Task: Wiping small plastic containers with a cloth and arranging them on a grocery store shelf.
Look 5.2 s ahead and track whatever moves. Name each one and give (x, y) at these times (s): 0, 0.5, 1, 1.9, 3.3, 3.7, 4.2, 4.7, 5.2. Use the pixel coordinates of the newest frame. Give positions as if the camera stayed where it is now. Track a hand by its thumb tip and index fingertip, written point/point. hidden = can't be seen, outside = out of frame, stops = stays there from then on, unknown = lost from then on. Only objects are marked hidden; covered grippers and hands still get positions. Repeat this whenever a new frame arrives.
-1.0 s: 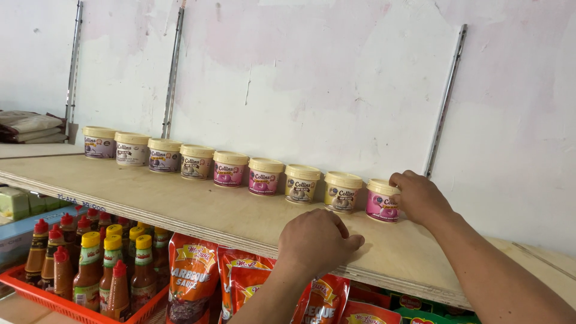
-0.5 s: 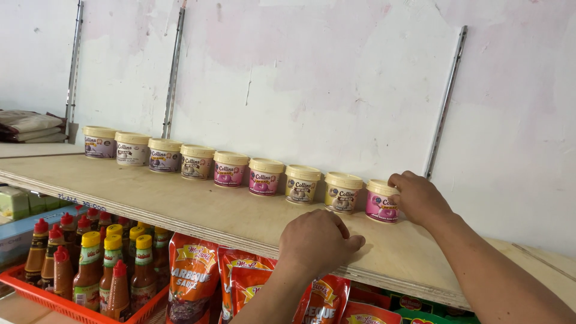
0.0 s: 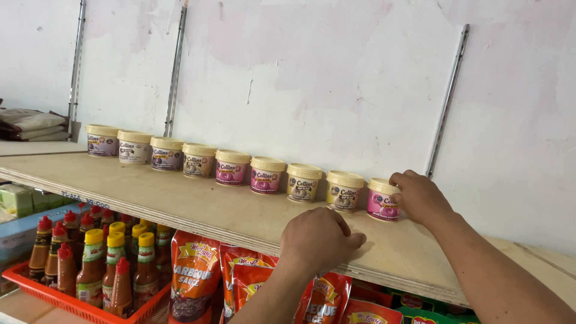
small mauve cloth: hidden hidden hidden (430, 272) hidden outside outside outside outside
left hand: (361, 241)/(345, 247) (361, 241)/(345, 245) (360, 238)/(344, 241) (352, 231)/(337, 232) outside outside outside outside outside
right hand: (394, 198)/(393, 186) (395, 199)/(394, 185) (396, 202)/(407, 173) (436, 275)/(435, 259) outside outside outside outside outside

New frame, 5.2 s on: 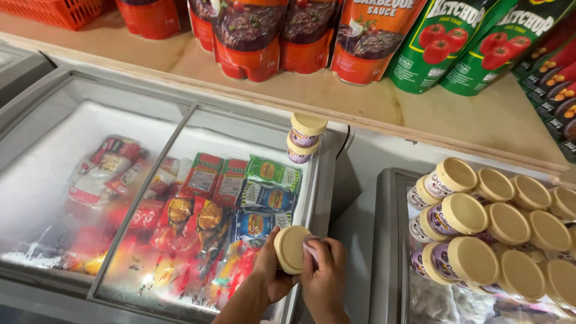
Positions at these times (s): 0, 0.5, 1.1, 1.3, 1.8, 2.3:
small plastic tub with cream lid: (293, 250) (295, 251) (322, 265) (324, 258) (300, 252) (315, 236)
small mauve cloth: (311, 250) (315, 260) (328, 255) (310, 263) (307, 242) (349, 230)
left hand: (273, 228)/(305, 234) (268, 235)/(297, 232) (296, 242)/(324, 254) (297, 239)/(325, 253) (297, 230)/(320, 245) (289, 208)/(319, 222)
right hand: (306, 249)/(311, 241) (327, 258)/(328, 254) (327, 260)/(330, 244) (313, 267)/(313, 249) (303, 248)/(309, 233) (348, 231)/(348, 221)

